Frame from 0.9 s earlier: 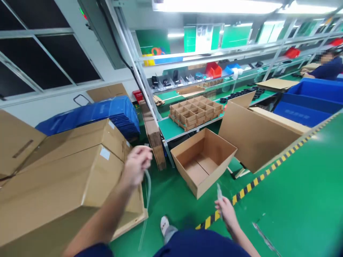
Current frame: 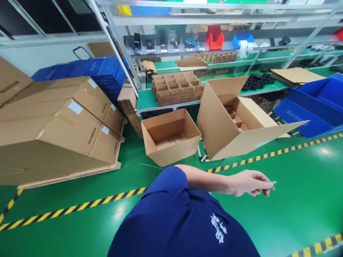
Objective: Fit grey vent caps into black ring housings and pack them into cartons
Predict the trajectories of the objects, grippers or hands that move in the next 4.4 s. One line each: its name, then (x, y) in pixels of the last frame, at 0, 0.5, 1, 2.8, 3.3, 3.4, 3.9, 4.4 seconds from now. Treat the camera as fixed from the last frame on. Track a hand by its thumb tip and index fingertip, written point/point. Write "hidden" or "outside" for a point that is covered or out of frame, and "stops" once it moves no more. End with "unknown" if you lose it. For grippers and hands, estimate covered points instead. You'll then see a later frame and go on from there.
white plastic packing strap: (161, 168) (328, 166) outside (310, 75) (302, 69) (299, 70) (300, 70) (292, 59)
silver utility knife: hidden hidden outside (278, 78) stops
left hand: (283, 191)/(271, 191) outside/(329, 173) outside (308, 70)/(306, 74) (309, 45)/(310, 47) (306, 47)/(305, 49) (302, 72)/(291, 75) (303, 62)/(298, 53)

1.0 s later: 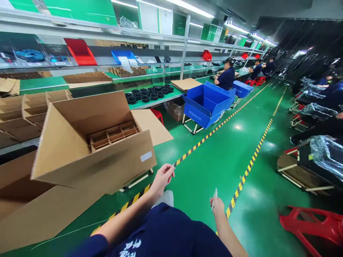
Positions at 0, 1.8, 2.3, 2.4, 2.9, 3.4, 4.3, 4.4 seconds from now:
white plastic packing strap: (170, 169) (173, 88) (167, 84) (168, 85) (168, 85) (155, 77) (156, 80) (163, 83)
silver utility knife: (215, 196) (177, 89) stops
left hand: (176, 166)/(173, 170) (170, 85)/(169, 88) (160, 66)/(160, 67) (156, 67)/(156, 68) (171, 86)/(168, 88) (163, 79)/(153, 72) (156, 76)/(156, 79) (166, 82)/(163, 84)
right hand: (210, 190)/(210, 194) (175, 85)/(176, 85) (171, 96)/(169, 97) (168, 94)/(169, 94) (164, 80)/(164, 81) (166, 81)/(166, 82) (168, 84)/(167, 88) (166, 81)/(166, 85)

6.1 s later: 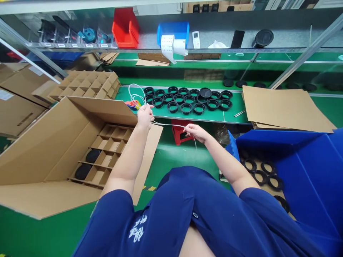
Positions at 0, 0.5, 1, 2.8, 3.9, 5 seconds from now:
white plastic packing strap: (144, 107) (173, 121) (172, 117) (187, 142) (176, 127) (173, 120)
left hand: (153, 105)/(155, 109) (182, 124)/(183, 128) (177, 122)/(175, 122) (185, 140)/(185, 140) (178, 125)/(178, 124) (175, 120)/(173, 121)
right hand: (183, 129)/(183, 132) (181, 113)/(180, 112) (183, 120)/(184, 121) (179, 129)/(182, 132) (182, 122)/(182, 130) (175, 123)/(175, 124)

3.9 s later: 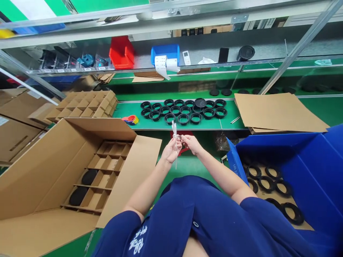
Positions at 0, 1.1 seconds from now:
white plastic packing strap: (175, 139) (172, 133)
right hand: (181, 135)/(182, 142) (174, 137)/(174, 138)

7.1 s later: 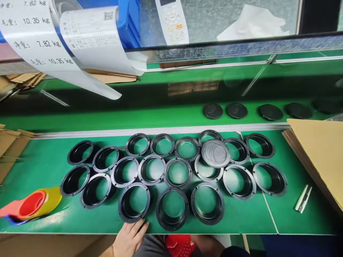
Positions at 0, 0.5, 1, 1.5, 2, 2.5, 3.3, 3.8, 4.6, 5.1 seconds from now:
grey round vent cap: (215, 153) (215, 153) (215, 153) (215, 153) (213, 145) (212, 198) (197, 209) (191, 209) (208, 196) (208, 209)
left hand: (140, 232)/(148, 225) (143, 229)/(149, 222) (145, 230)/(151, 222) outside (208, 229)/(216, 228) (193, 178)/(210, 181) (179, 193)/(198, 194) (173, 191)/(193, 196) outside outside

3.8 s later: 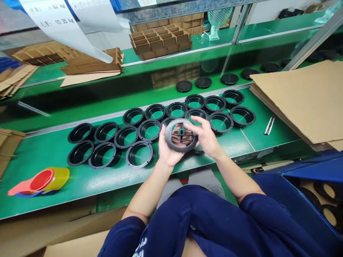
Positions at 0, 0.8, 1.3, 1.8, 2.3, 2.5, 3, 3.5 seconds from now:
grey round vent cap: (181, 135) (198, 139) (198, 144) (202, 146) stops
grey round vent cap: (184, 86) (184, 86) (184, 86) (184, 86) (162, 85) (148, 116) (152, 140) (159, 151)
left hand: (164, 124)/(180, 124) (203, 179)/(204, 179) (192, 173)/(196, 175) (176, 152)/(180, 153) (154, 129)/(154, 125) (126, 121)/(135, 111) (121, 130)/(147, 123) (130, 137)/(158, 134)
right hand: (196, 139)/(183, 128) (190, 150)/(194, 126) (187, 145)/(188, 124) (184, 86)/(187, 89) (164, 87)/(170, 89) (153, 114)/(163, 117) (154, 139)/(147, 133) (170, 135)/(158, 139)

